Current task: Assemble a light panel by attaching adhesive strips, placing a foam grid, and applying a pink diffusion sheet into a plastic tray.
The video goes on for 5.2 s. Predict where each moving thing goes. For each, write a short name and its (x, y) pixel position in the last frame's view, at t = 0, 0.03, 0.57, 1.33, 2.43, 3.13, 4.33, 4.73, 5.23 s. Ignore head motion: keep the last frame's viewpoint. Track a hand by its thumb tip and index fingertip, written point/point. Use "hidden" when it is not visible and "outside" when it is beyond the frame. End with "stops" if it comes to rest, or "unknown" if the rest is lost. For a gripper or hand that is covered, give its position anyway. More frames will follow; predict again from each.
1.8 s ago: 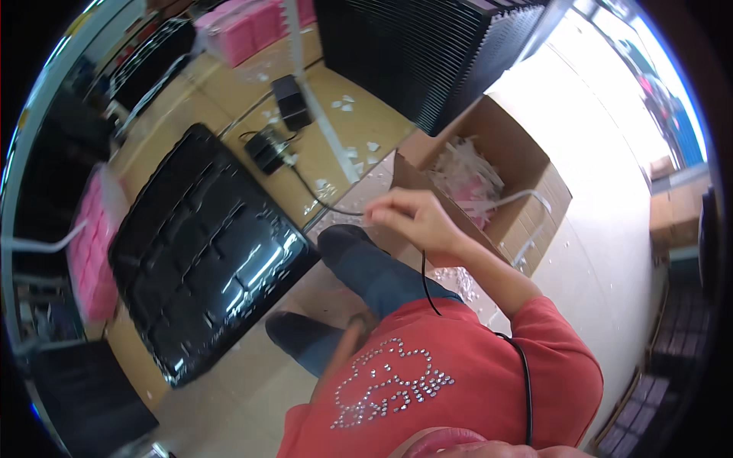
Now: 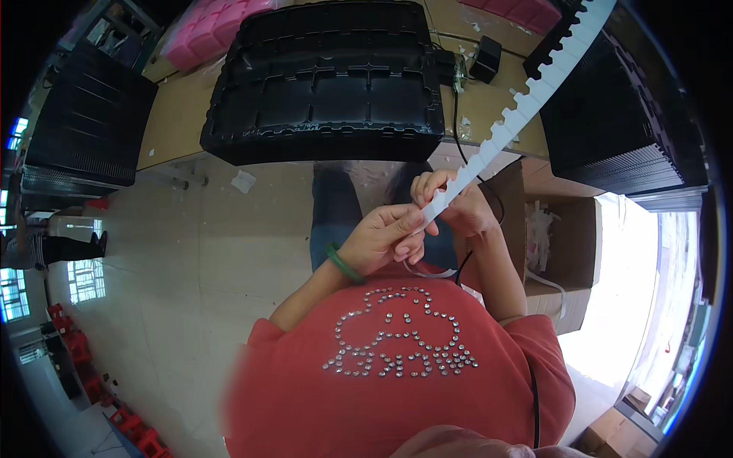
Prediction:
long white notched adhesive strip: (515, 120) (517, 119) (535, 137) (538, 134) (489, 134) (504, 134) (524, 116) (526, 111) (529, 106)
small white adhesive tab: hidden hidden (407, 110) (390, 103) hidden hidden (387, 20) stops
left hand: (416, 211)/(430, 236) (413, 211)/(428, 236) (409, 253)/(426, 261) (407, 247)/(423, 258) (411, 228)/(424, 243) (407, 228)/(411, 252) (387, 229)/(395, 251) unknown
right hand: (441, 206)/(427, 196) (439, 205)/(426, 195) (420, 107)/(423, 107) (392, 97)/(394, 92) (561, 231)/(563, 229) (457, 200)/(447, 187) (388, 13)/(391, 11) stops

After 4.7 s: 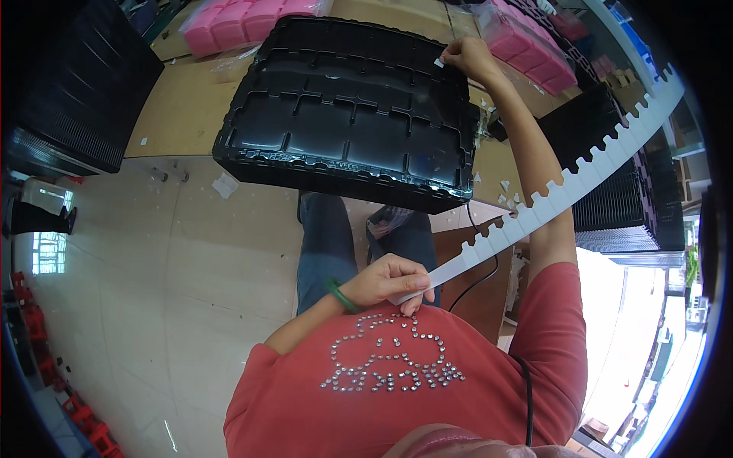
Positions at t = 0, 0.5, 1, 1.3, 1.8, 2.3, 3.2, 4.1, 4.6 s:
long white notched adhesive strip: (563, 197) (566, 192) (561, 191) (563, 191) (561, 194) (547, 202) (530, 177) (522, 179) (544, 178)
small white adhesive tab: (439, 63) (441, 64) (444, 64) (438, 66) (505, 123) (458, 94) (332, 48) (294, 33) (361, 36)
right hand: (442, 58)/(445, 55) (439, 57)/(443, 55) (451, 66)/(453, 64) (441, 59)/(443, 57) (514, 128)/(511, 132) (504, 255)/(500, 247) (344, 43)/(350, 42) (299, 28)/(299, 26) (376, 39)/(383, 37)

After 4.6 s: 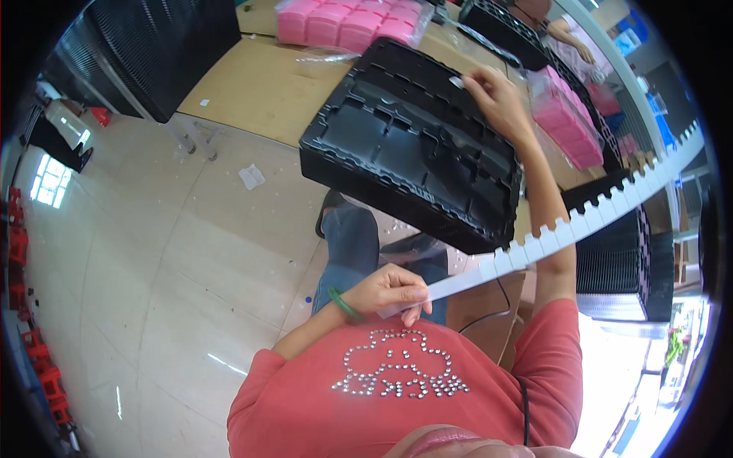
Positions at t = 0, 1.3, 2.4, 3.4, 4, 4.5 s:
long white notched adhesive strip: (578, 229) (569, 274) (556, 282) (597, 239) (672, 180) (672, 180)
small white adhesive tab: (456, 81) (444, 184) hidden hidden hidden hidden
left hand: (425, 296)/(426, 315) (416, 319)/(417, 339) (419, 327)/(421, 346) (479, 307)/(484, 313) (365, 252)/(373, 246) (324, 245)/(334, 240)
right hand: (469, 88)/(472, 88) (454, 183)/(453, 180) (337, 128)/(338, 122) (533, 249)/(519, 256) (520, 91)/(519, 79) (392, 29)/(391, 24)

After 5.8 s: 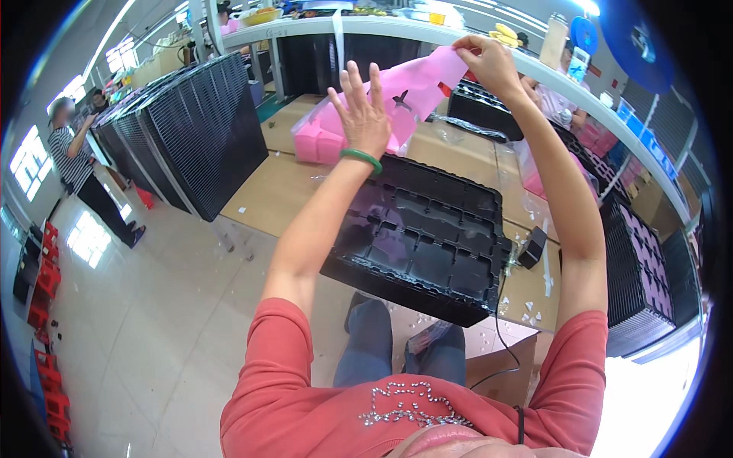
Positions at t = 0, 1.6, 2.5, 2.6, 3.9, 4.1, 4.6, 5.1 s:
pink foam sheet with cross cutouts: (401, 97) (464, 205) (436, 221) (435, 221) (417, 223) stops
left hand: (390, 108)/(372, 65) (381, 202)/(373, 191) (363, 212)/(353, 197) (363, 212)/(353, 198) (389, 176)/(403, 175) (380, 175)/(392, 175) (395, 193)/(412, 190) (417, 238)/(435, 236)
right hand: (458, 52)/(455, 47) (511, 273)/(511, 265) (479, 283)/(479, 278) (478, 283)/(479, 277) (472, 199)/(457, 193) (488, 207)/(474, 200) (491, 222)/(478, 215) (482, 253)/(471, 245)

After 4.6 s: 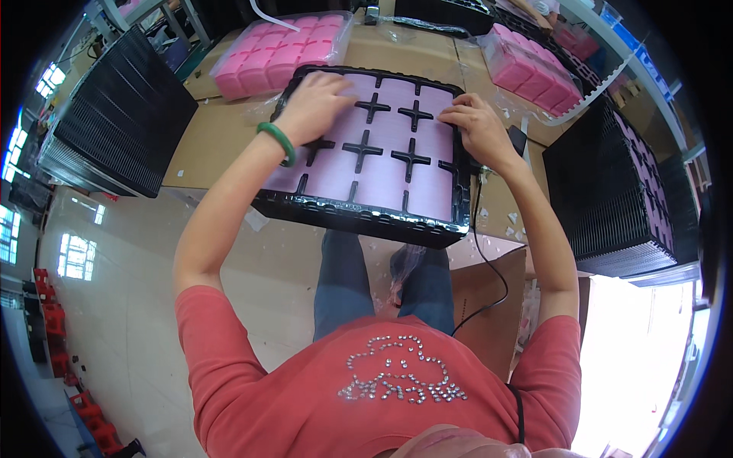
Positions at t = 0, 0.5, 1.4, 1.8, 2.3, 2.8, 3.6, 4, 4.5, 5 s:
black plastic tray: (369, 140) (369, 140) (369, 140) (369, 140) (369, 140) (371, 134) (417, 131) (640, 181) (647, 190) (649, 178)
pink foam sheet with cross cutouts: (369, 140) (367, 139) (365, 137) (359, 133) (368, 138) (370, 136) (428, 133) (643, 182) (649, 189) (651, 177)
left hand: (330, 104)/(352, 98) (363, 157)/(388, 150) (280, 136)/(310, 122) (245, 192)/(278, 172) (259, 182)/(276, 181) (266, 141)/(271, 143) (284, 125)/(290, 113) (616, 130)/(602, 118) (638, 162)/(631, 160) (638, 168)/(627, 147)
right hand: (464, 126)/(444, 118) (454, 167)/(439, 157) (448, 209)/(434, 198) (440, 204)/(428, 196) (450, 212)/(438, 211) (480, 164)/(469, 158) (524, 189)/(528, 165) (694, 253)/(684, 246) (686, 222)/(678, 231) (668, 222)/(674, 211)

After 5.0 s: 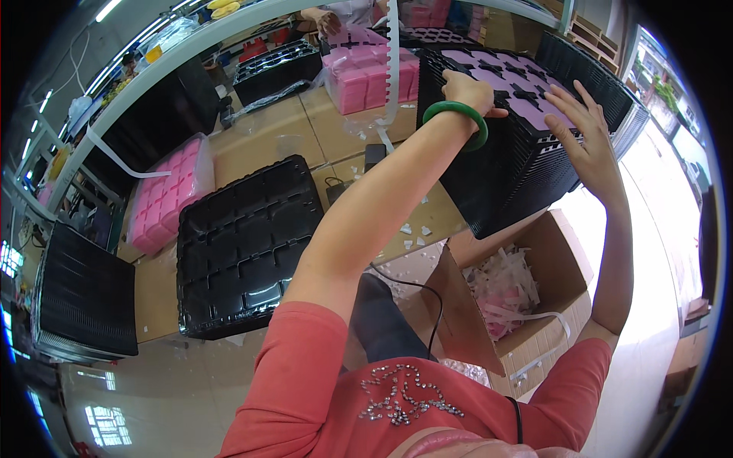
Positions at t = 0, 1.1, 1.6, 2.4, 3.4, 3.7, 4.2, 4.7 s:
long white notched adhesive strip: (393, 63) (409, 102) (388, 178) (413, 184) (400, 168) (399, 168) (372, 166) (338, 168)
left hand: (481, 93)/(459, 82) (405, 157)/(408, 152) (361, 309)/(374, 315) (320, 325)/(333, 328) (297, 329)/(301, 324) (302, 328)/(304, 322) (291, 326)/(289, 316) (289, 319)/(280, 299)
right hand: (546, 121)/(551, 98) (443, 290)/(436, 279) (388, 277)/(374, 268) (337, 307)/(327, 300) (387, 284)/(396, 281) (520, 293)/(526, 289) (286, 293)/(288, 276) (286, 270)/(293, 259)

